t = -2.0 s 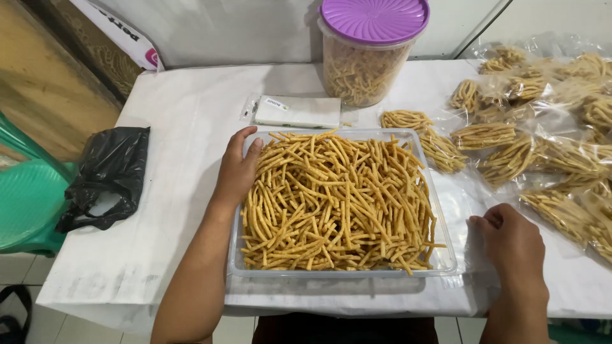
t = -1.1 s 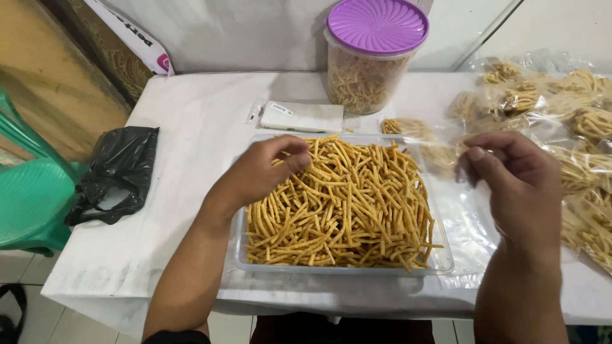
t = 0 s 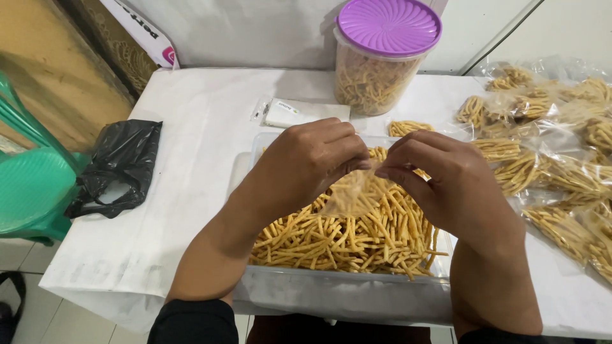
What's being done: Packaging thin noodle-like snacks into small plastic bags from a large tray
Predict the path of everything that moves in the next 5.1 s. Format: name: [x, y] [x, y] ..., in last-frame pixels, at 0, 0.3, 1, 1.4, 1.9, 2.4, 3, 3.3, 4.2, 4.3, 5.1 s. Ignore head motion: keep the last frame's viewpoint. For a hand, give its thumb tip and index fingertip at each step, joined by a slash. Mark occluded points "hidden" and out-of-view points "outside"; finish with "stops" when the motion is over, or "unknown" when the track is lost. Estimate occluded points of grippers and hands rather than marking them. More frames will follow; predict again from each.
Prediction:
small clear plastic bag: [352, 189] [352, 207] [340, 180] [325, 141] [324, 139] [321, 137] [313, 125] [310, 126] [324, 173] [325, 172] [319, 166]
small bunch of yellow snack sticks: hidden hidden hidden hidden hidden [367, 179] [381, 151] [391, 135] [365, 65] [352, 77] [339, 103]
left hand: [369, 162]/[358, 161] [365, 168]/[362, 159] [334, 136]/[320, 140] [318, 115]/[307, 122] [316, 114]/[308, 120] [312, 112]/[301, 119] [282, 92]/[271, 103] [292, 101]/[283, 111] [337, 157]/[340, 151] [335, 154]/[335, 150] [327, 141]/[331, 133]
right hand: [380, 171]/[386, 172] [387, 182]/[393, 171] [386, 170]/[385, 158] [350, 223]/[357, 200] [346, 218]/[357, 202] [348, 211]/[357, 202] [375, 158]/[395, 165] [390, 135]/[386, 135] [355, 78]/[359, 70] [342, 90]/[350, 73] [332, 110]/[323, 88]

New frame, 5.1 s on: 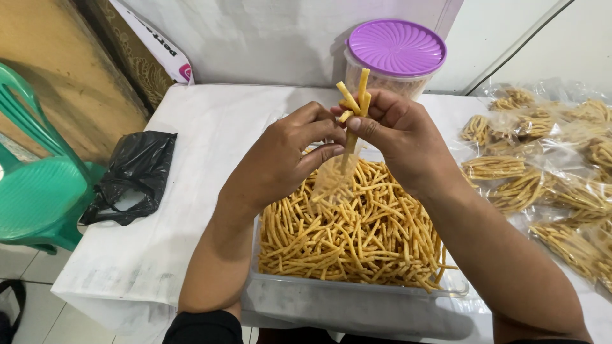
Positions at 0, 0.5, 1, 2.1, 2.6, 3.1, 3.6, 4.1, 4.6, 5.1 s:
small clear plastic bag: [335, 174] [331, 177] [378, 114] [365, 101] [385, 111] [365, 156] [352, 163] [355, 179] [359, 205] [316, 131]
small bunch of yellow snack sticks: [354, 117] [331, 182] [363, 141] [365, 108] [378, 142] [369, 179] [354, 181] [355, 188] [358, 231] [317, 156]
left hand: [343, 151]/[346, 143] [341, 146]/[340, 144] [337, 144]/[334, 101] [342, 138]/[345, 137] [356, 152]/[375, 145] [358, 141]/[358, 88] [344, 122]/[339, 108] [355, 159]/[343, 155] [355, 180]/[344, 179] [321, 127]/[310, 126]
right hand: [347, 123]/[339, 103] [365, 133]/[350, 113] [414, 64]/[422, 78] [408, 112]/[408, 69] [394, 161]/[399, 171] [384, 174]/[373, 173] [373, 182]/[371, 188] [386, 198]/[379, 143] [369, 172]/[377, 168] [364, 256]/[349, 210]

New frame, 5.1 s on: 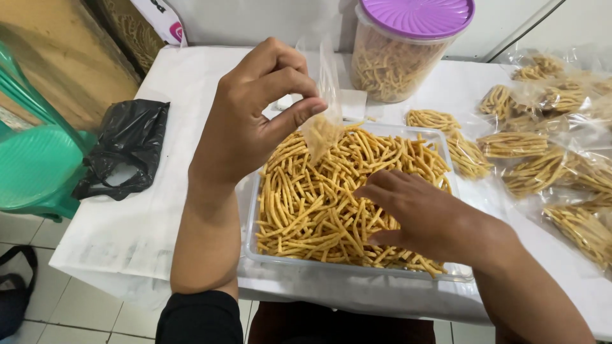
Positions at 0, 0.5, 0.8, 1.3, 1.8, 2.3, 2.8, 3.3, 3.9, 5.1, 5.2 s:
small clear plastic bag: [321, 107] [320, 122] [317, 125] [313, 124] [312, 126] [307, 125] [330, 164] [340, 156] [335, 163] [325, 165] [324, 161]
small bunch of yellow snack sticks: [321, 137] [317, 148] [314, 151] [309, 150] [309, 152] [307, 152] [321, 192] [329, 177] [327, 180] [318, 182] [316, 178]
handful of yellow snack sticks: hidden hidden hidden [310, 196] [322, 209] [363, 172] [421, 123] [472, 58] [374, 55] [414, 73] [413, 73]
left hand: [327, 101]/[313, 100] [330, 106]/[317, 105] [327, 106]/[314, 107] [325, 105]/[314, 106] [326, 101]/[315, 102] [313, 80]/[307, 86] [348, 143]/[344, 136] [356, 158]/[360, 154] [358, 155]/[359, 153] [347, 138]/[348, 130] [349, 135]/[346, 132]
right hand: [369, 242]/[355, 192] [318, 251]/[300, 223] [312, 252]/[303, 218] [300, 245]/[300, 216] [316, 240]/[313, 213] [363, 191]/[345, 181] [395, 134]/[395, 138] [431, 62]/[427, 70] [344, 77]/[363, 81] [372, 73]/[382, 63] [377, 79]/[386, 55]

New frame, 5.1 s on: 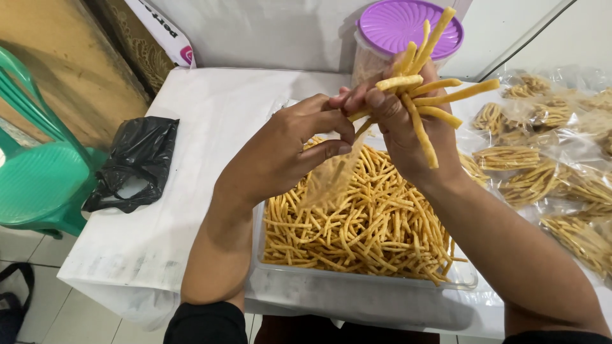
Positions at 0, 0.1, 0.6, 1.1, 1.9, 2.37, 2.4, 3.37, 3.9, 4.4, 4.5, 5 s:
small clear plastic bag: [332, 172] [331, 168] [336, 175] [336, 171] [335, 170] [334, 169] [334, 169] [335, 160] [362, 153] [377, 170] [378, 172] [389, 174]
handful of yellow snack sticks: [409, 90] [409, 90] [379, 94] [369, 94] [353, 109] [339, 157] [339, 157] [336, 164] [360, 164] [376, 181] [376, 181] [386, 186]
left hand: [352, 147]/[352, 141] [353, 144]/[350, 142] [351, 143]/[350, 142] [352, 152]/[346, 150] [346, 146]/[342, 145] [348, 145]/[344, 144] [348, 146]/[345, 144] [343, 138]/[341, 136] [357, 151]/[354, 80] [369, 183]/[365, 99] [370, 191]/[369, 107] [367, 213]/[372, 196]
right hand: [373, 90]/[381, 81] [377, 95]/[384, 75] [353, 98]/[336, 76] [347, 95]/[330, 93] [349, 102]/[345, 96] [358, 86]/[349, 83] [360, 81]/[354, 79] [359, 144]/[356, 132] [380, 127]/[380, 126] [397, 141]/[396, 147] [397, 144]/[395, 145] [424, 134]/[437, 138]

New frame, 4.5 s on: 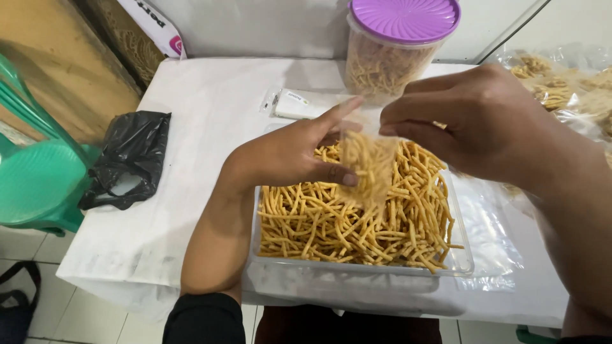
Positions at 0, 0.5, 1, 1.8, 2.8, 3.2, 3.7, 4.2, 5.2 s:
small clear plastic bag: [368, 161] [381, 161] [368, 167] [354, 183] [337, 189] [335, 183] [340, 144] [327, 135] [327, 134]
handful of yellow snack sticks: [366, 170] [378, 174] [365, 171] [350, 185] [335, 197] [334, 194] [337, 159] [327, 151] [328, 151]
left hand: [360, 180]/[359, 93] [360, 202]/[366, 185] [359, 206]/[365, 186] [349, 207]/[358, 197] [348, 207]/[355, 201] [342, 209]/[360, 178] [335, 184]/[338, 164] [331, 172]/[332, 151] [332, 173]/[333, 152]
right hand: [386, 130]/[384, 132] [415, 119]/[429, 123] [395, 176]/[392, 160] [362, 189]/[357, 184] [346, 197]/[337, 192] [351, 172]/[360, 175] [406, 131]/[418, 61] [398, 227]/[365, 174] [382, 215]/[364, 188]

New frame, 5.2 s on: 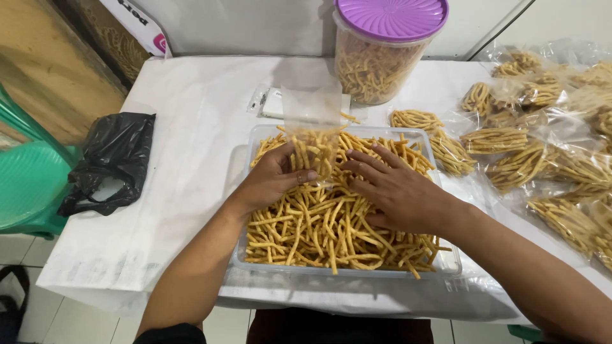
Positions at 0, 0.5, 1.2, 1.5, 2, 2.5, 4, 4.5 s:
small clear plastic bag: [312, 137] [310, 136] [332, 153] [337, 163] [322, 162] [326, 162] [319, 160] [321, 161]
handful of yellow snack sticks: [313, 154] [311, 153] [326, 164] [329, 170] [317, 170] stops
handful of long yellow snack sticks: [368, 182] [361, 185] [403, 127] [413, 111] [425, 80] [424, 40] [335, 69] [338, 57]
left hand: [317, 177]/[318, 155] [315, 173]/[316, 152] [322, 197]/[323, 174] [324, 199]/[333, 167] [324, 198]/[327, 174] [327, 203]/[328, 173] [327, 194]/[329, 179] [327, 196]/[330, 178]
right hand: [369, 219]/[351, 191] [363, 196]/[356, 181] [404, 118]/[392, 122] [411, 100]/[400, 98] [420, 64]/[409, 64] [408, 35]/[407, 29] [318, 77]/[322, 56] [329, 57]/[331, 32]

